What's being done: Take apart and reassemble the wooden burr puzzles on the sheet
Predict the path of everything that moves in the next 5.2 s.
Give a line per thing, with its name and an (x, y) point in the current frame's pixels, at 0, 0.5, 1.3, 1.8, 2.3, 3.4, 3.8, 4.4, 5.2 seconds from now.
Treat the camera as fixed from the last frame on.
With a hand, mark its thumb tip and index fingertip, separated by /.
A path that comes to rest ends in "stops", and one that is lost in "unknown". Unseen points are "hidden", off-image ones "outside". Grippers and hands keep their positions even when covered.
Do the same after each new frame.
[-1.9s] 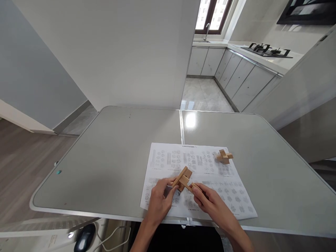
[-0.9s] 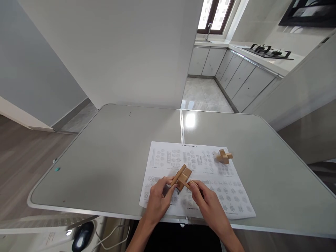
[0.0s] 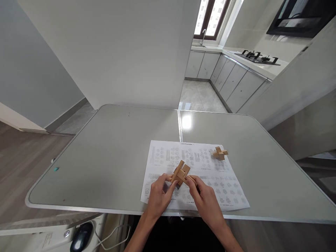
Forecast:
dark wooden puzzle slat with closed slot: (177, 172) (184, 176) (178, 173) (174, 171) (173, 168) (187, 178) (190, 179) (184, 181) (225, 168)
dark notched wooden puzzle slat: (183, 178) (181, 173) (176, 172) (175, 175) (175, 172) (186, 182) (186, 180) (182, 181) (225, 166)
dark notched wooden puzzle slat: (183, 174) (183, 174) (183, 174) (183, 174) (186, 172) (197, 169) (191, 181) (185, 178) hidden
left hand: (176, 181)/(175, 184) (179, 184)/(179, 184) (177, 181)/(178, 182) (172, 178)/(172, 178) (171, 175)/(171, 177) (178, 184)/(182, 182) (174, 186)/(181, 181) (186, 199)/(178, 169) (181, 186)/(180, 171)
right hand: (189, 179)/(184, 183) (186, 180)/(181, 185) (183, 179)/(178, 182) (188, 175)/(183, 173) (179, 182)/(185, 165) (197, 175)/(197, 168) (184, 187)/(188, 172) (185, 183)/(185, 174) (219, 170)/(231, 164)

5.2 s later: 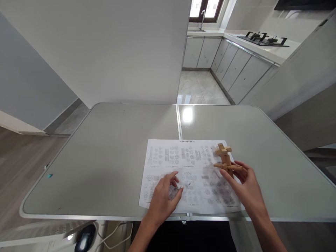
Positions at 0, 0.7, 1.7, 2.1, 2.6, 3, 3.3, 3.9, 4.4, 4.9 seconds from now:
left hand: (180, 189)/(179, 174) (180, 186)/(181, 177) (179, 181)/(180, 174) (162, 149)/(154, 138) (153, 130)/(147, 123) (152, 133)/(149, 125) (152, 133)/(150, 125) (157, 135)/(154, 126) stops
right hand: (221, 171)/(234, 162) (243, 176)/(254, 169) (216, 180)/(213, 181) (216, 181)/(213, 181) (217, 179)/(213, 180) (217, 179)/(214, 180) (217, 179)/(214, 179) (220, 180)/(217, 179) (232, 162)/(230, 157) (216, 146)/(221, 151)

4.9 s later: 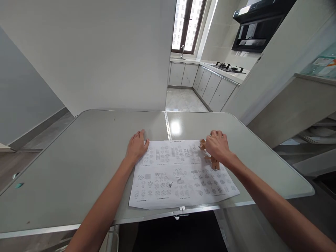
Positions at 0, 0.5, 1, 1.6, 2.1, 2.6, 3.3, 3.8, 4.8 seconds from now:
small pale wooden burr puzzle: (204, 144) (167, 146) (163, 147) (163, 145) (163, 144) (162, 145) (166, 142) (163, 144) (159, 143)
left hand: (147, 139)/(145, 130) (169, 158)/(167, 136) (169, 156)/(167, 143) (169, 153)/(166, 142) (168, 153)/(166, 141) (167, 151)/(166, 142) (158, 145)/(152, 138) (166, 150)/(167, 140) (162, 152)/(160, 138)
right hand: (201, 144)/(206, 148) (171, 146)/(172, 146) (168, 147)/(168, 148) (169, 148)/(166, 147) (169, 148)/(167, 144) (166, 152)/(166, 144) (171, 144)/(171, 143) (168, 147)/(168, 145) (168, 149)/(170, 146)

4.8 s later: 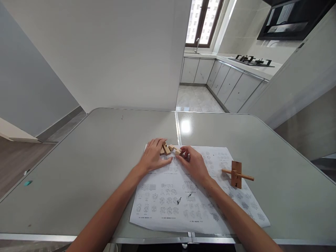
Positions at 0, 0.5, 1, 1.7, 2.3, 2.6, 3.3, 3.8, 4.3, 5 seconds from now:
dark wooden puzzle slat with closed slot: (238, 175) (238, 175) (238, 175) (238, 175) (223, 171) (204, 170) (183, 167) (183, 153) stops
dark notched wooden puzzle slat: (236, 175) (236, 175) (236, 175) (236, 175) (217, 169) (200, 167) (184, 163) (180, 156) (180, 157) (178, 155)
dark notched wooden puzzle slat: hidden hidden hidden hidden hidden hidden (176, 161) (173, 154) (175, 157) (175, 157)
small pale wooden burr puzzle: (168, 149) (168, 151) (165, 148) (166, 149) (162, 147) stops
left hand: (171, 157)/(169, 142) (175, 159)/(172, 145) (172, 153)/(169, 138) (173, 151)/(173, 142) (175, 155)/(177, 146) (179, 156)/(180, 150) (189, 183)/(190, 154) (189, 172)/(179, 145) (190, 175)/(181, 144) (189, 171)/(178, 144)
right hand: (177, 155)/(180, 151) (178, 156)/(176, 153) (180, 155)/(178, 154) (217, 180)/(226, 163) (210, 178)/(215, 174) (200, 180)/(205, 181) (191, 167)/(191, 171) (186, 153)/(182, 154) (186, 154)/(184, 156) (185, 156)/(183, 154)

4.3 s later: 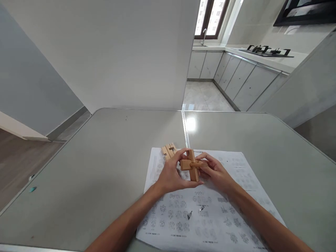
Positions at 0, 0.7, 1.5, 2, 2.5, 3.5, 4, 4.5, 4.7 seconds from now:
dark wooden puzzle slat with closed slot: (195, 165) (194, 163) (192, 164) (192, 166) (197, 170) (187, 159) (191, 163) (190, 166) (190, 166)
dark notched wooden puzzle slat: (193, 166) (190, 164) (190, 164) (190, 165) (194, 166) (186, 159) (189, 161) (186, 157) (186, 157)
dark notched wooden puzzle slat: (185, 165) (187, 165) (189, 164) (190, 166) (199, 171) (198, 162) (201, 160) stops
left hand: (204, 187)/(192, 150) (202, 181)/(189, 150) (201, 181)/(187, 151) (202, 183)/(190, 151) (197, 177)/(195, 154) (197, 171)/(182, 144) (200, 176)/(187, 146) (199, 173)/(184, 144) (199, 173)/(184, 144)
right hand: (198, 162)/(196, 163) (197, 164)/(195, 161) (198, 165)/(196, 167) (200, 167)/(195, 168) (193, 182)/(191, 153) (193, 169)/(190, 155) (199, 163)/(194, 162) (198, 166)/(195, 166) (198, 166)/(195, 167)

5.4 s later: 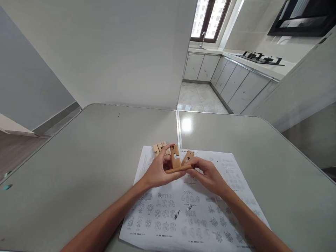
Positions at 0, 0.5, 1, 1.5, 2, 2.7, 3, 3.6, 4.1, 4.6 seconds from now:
dark wooden puzzle slat with closed slot: (178, 169) (177, 176) (177, 181) (176, 179) (175, 181) (194, 165) (195, 165) (195, 165) (193, 165) (190, 165)
dark notched wooden puzzle slat: (176, 157) (174, 163) (175, 167) (175, 166) (173, 165) (176, 170) (177, 171) (176, 173) (175, 173) (175, 167)
dark notched wooden puzzle slat: (188, 157) (188, 157) (188, 157) (188, 157) (188, 157) (188, 157) (188, 157) (186, 162) (186, 161) (183, 164)
small pale wooden burr puzzle: (160, 148) (160, 148) (160, 148) (160, 148) (160, 148) (160, 148) (160, 148) (163, 149) (164, 159) (168, 164)
left hand: (187, 175)/(176, 145) (177, 154)/(177, 151) (178, 158)/(180, 155) (177, 157)/(180, 153) (174, 152)/(176, 149) (179, 163)/(180, 157) (178, 164)/(179, 156) (173, 159)/(173, 149) (178, 164)/(172, 158) (182, 185)/(183, 158)
right hand: (187, 169)/(186, 171) (187, 175)/(186, 175) (186, 185)/(187, 183) (184, 183)/(185, 181) (182, 185)/(182, 182) (196, 152)/(194, 154) (196, 153)/(194, 155) (194, 155)/(193, 154) (191, 159)/(189, 153) (189, 161)/(185, 153)

